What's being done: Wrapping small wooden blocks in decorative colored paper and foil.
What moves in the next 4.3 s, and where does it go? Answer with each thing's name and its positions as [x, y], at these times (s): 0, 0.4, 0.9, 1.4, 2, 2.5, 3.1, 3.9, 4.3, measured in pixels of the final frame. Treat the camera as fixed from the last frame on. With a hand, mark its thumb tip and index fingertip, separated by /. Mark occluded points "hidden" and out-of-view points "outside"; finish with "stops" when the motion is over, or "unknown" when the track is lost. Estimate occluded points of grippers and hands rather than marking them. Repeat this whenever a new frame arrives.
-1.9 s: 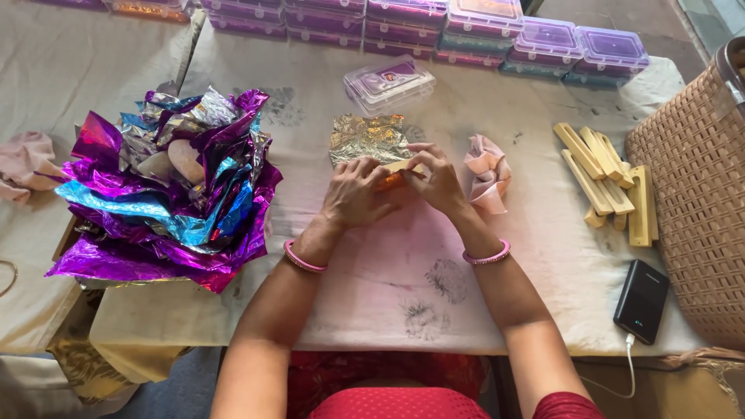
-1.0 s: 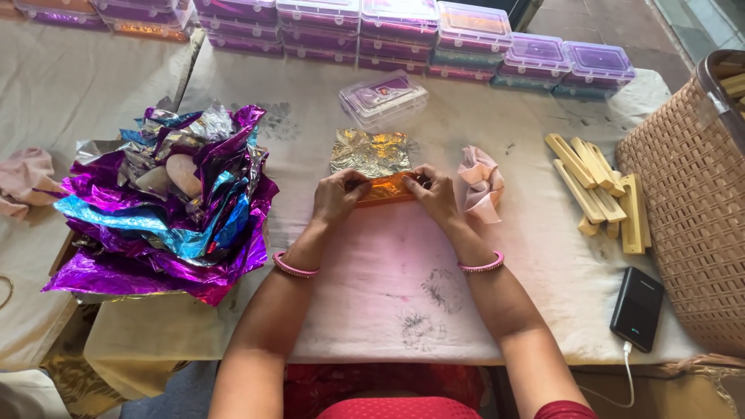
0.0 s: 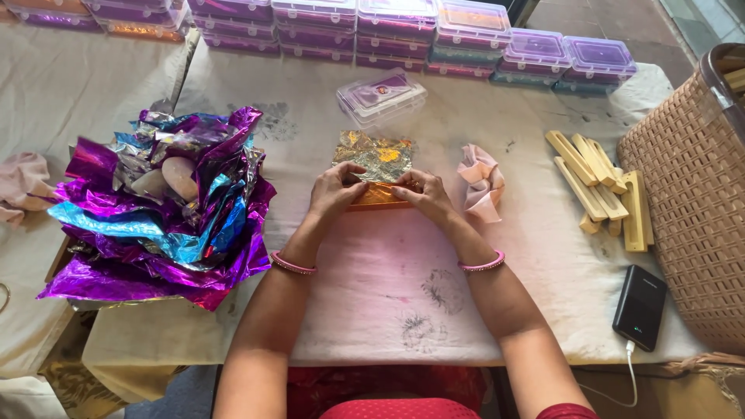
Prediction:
left hand: [367, 184]/[364, 169] [368, 188]/[364, 175] [366, 187]/[365, 171] [363, 187]/[364, 172] [364, 188]/[365, 175] [382, 206]/[372, 186] [378, 211]/[377, 191] [372, 214]/[375, 187] [368, 213]/[369, 191]
right hand: [395, 189]/[396, 185] [396, 186]/[398, 185] [399, 183]/[399, 174] [373, 213]/[381, 197] [376, 211]/[376, 189] [383, 211]/[381, 191] [383, 203]/[385, 172] [381, 196]/[384, 189] [388, 183]/[390, 188]

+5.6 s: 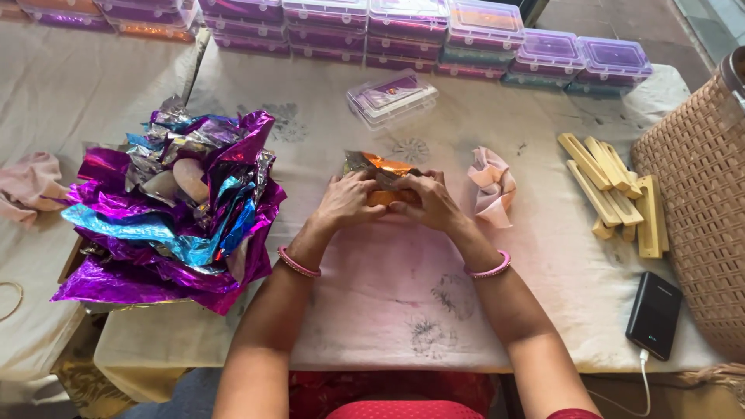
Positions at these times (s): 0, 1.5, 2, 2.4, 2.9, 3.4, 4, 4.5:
orange and silver foil wrapper around blocks: [384, 179] [396, 184] [396, 190] [393, 186] [389, 195] stops
left hand: [383, 210]/[379, 187] [383, 196]/[376, 190] [383, 195]/[378, 186] [384, 195]/[370, 148] [375, 192]/[373, 182] [372, 193]/[371, 185] [373, 190]/[370, 183] [368, 191]/[376, 180]
right hand: [393, 207]/[395, 187] [419, 171]/[422, 176] [405, 196]/[416, 183] [409, 195]/[416, 180] [410, 192]/[426, 178] [411, 190]/[419, 172] [410, 191]/[412, 162] [417, 197]/[404, 184]

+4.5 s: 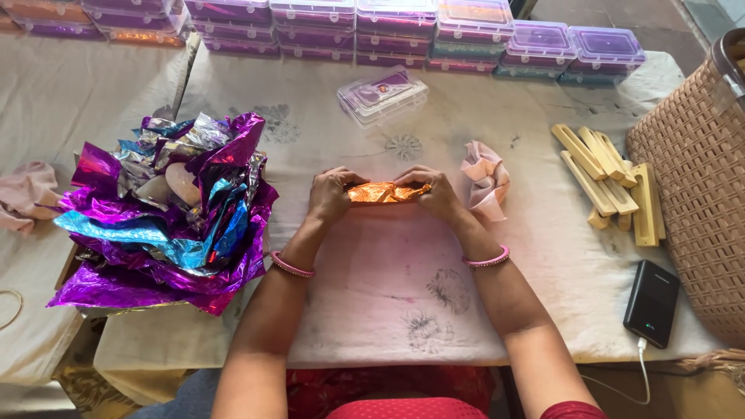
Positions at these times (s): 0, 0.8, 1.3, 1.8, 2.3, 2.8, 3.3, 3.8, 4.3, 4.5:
left hand: [360, 189]/[367, 178] [358, 185]/[353, 177] [365, 193]/[368, 184] [364, 192]/[366, 185] [370, 189]/[366, 186] [362, 189]/[364, 183] [365, 193]/[365, 187] [373, 198]/[366, 193] [376, 194]/[365, 180] [381, 208]/[380, 167]

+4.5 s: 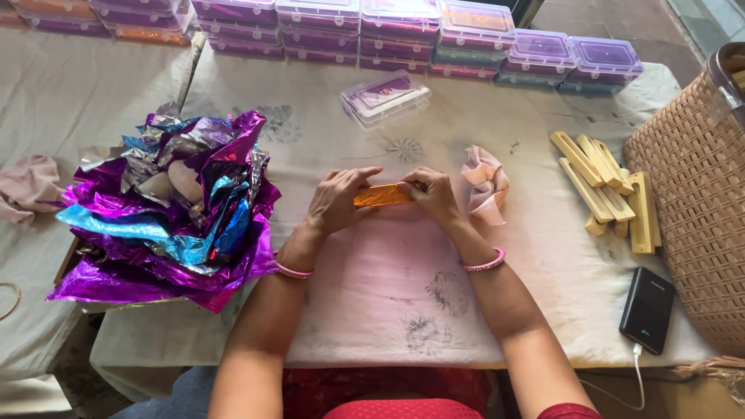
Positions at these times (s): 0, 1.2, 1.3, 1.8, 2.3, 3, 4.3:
orange and silver foil wrapper around blocks: [382, 196] [391, 176] [393, 176] [398, 160] [378, 110] [366, 124] [366, 119]
clear plastic box with hinged lid: [385, 100] [382, 109] [381, 111] [381, 106] [379, 102] [374, 110] [378, 110]
left hand: [378, 209]/[378, 168] [355, 123]/[350, 111] [357, 121]/[349, 108] [362, 123]/[356, 103] [353, 127]/[353, 91] [343, 122]/[342, 94] [354, 126]/[351, 108]
right hand: [398, 186]/[400, 181] [408, 182]/[407, 164] [408, 184]/[406, 166] [413, 177]/[416, 154] [401, 117]/[394, 96] [383, 132]/[375, 116] [379, 130]/[376, 114]

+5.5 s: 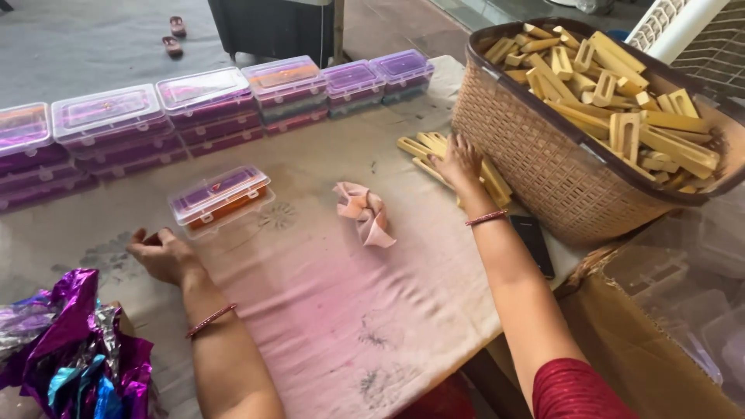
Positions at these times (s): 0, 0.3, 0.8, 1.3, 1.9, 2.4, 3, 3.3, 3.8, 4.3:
pale pink wiping cloth: [364, 213] [364, 213] [364, 213] [364, 213] [364, 213] [315, 177] [249, 205] [241, 218] [249, 213] [252, 212]
grooved wooden block: [419, 150] [419, 150] [381, 145] [270, 258] [261, 258] [272, 241] [266, 252] [301, 227] [262, 252] [265, 248]
grooved wooden block: [433, 173] [433, 173] [433, 173] [350, 158] [250, 235] [267, 226] [255, 240] [288, 217] [250, 246] [251, 241]
left hand: [160, 231]/[141, 233] [163, 227]/[129, 228] [206, 239]/[199, 234] [257, 258]/[242, 239] [262, 274]/[225, 223] [282, 266]/[245, 227] [268, 273]/[226, 218] [261, 252]/[243, 229] [272, 266]/[230, 217] [271, 265]/[223, 216]
right hand: [429, 156]/[452, 130] [430, 164]/[433, 157] [398, 163]/[405, 159] [360, 172]/[363, 163] [285, 219]/[283, 203] [323, 189]/[319, 172] [278, 219]/[280, 212] [247, 250]/[241, 242] [258, 230]/[261, 222] [271, 216]/[278, 204]

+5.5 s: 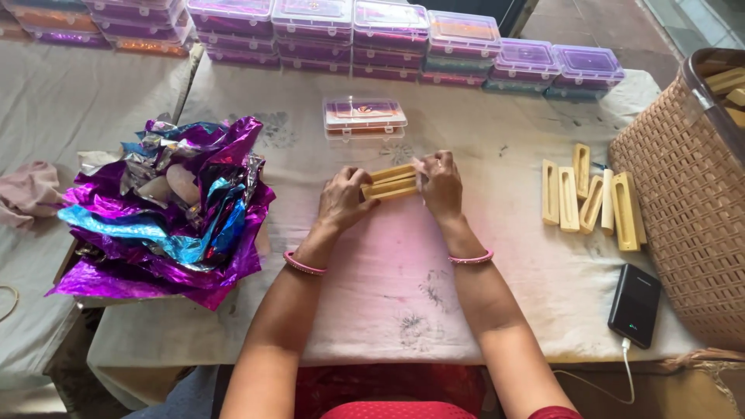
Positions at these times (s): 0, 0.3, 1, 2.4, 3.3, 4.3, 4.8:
pale pink wiping cloth: [424, 170] [375, 174] [401, 164] [391, 157] [413, 159] [378, 171] [385, 171]
grooved wooden block: [391, 190] [410, 182] [388, 182] [372, 188] [381, 176] [401, 173] [403, 171]
grooved wooden block: [390, 175] [403, 168] [376, 168] [368, 171] [383, 162] [393, 159] [393, 158]
left hand: [378, 203]/[368, 178] [374, 204]/[363, 165] [375, 189]/[373, 179] [363, 176]/[379, 169] [373, 187]/[365, 163] [367, 194]/[370, 184] [375, 199]/[375, 178]
right hand: [413, 172]/[419, 163] [362, 200]/[366, 188] [398, 186]/[385, 176] [376, 191]/[379, 160] [408, 174]/[413, 160] [370, 200]/[368, 195] [383, 193]/[379, 187]

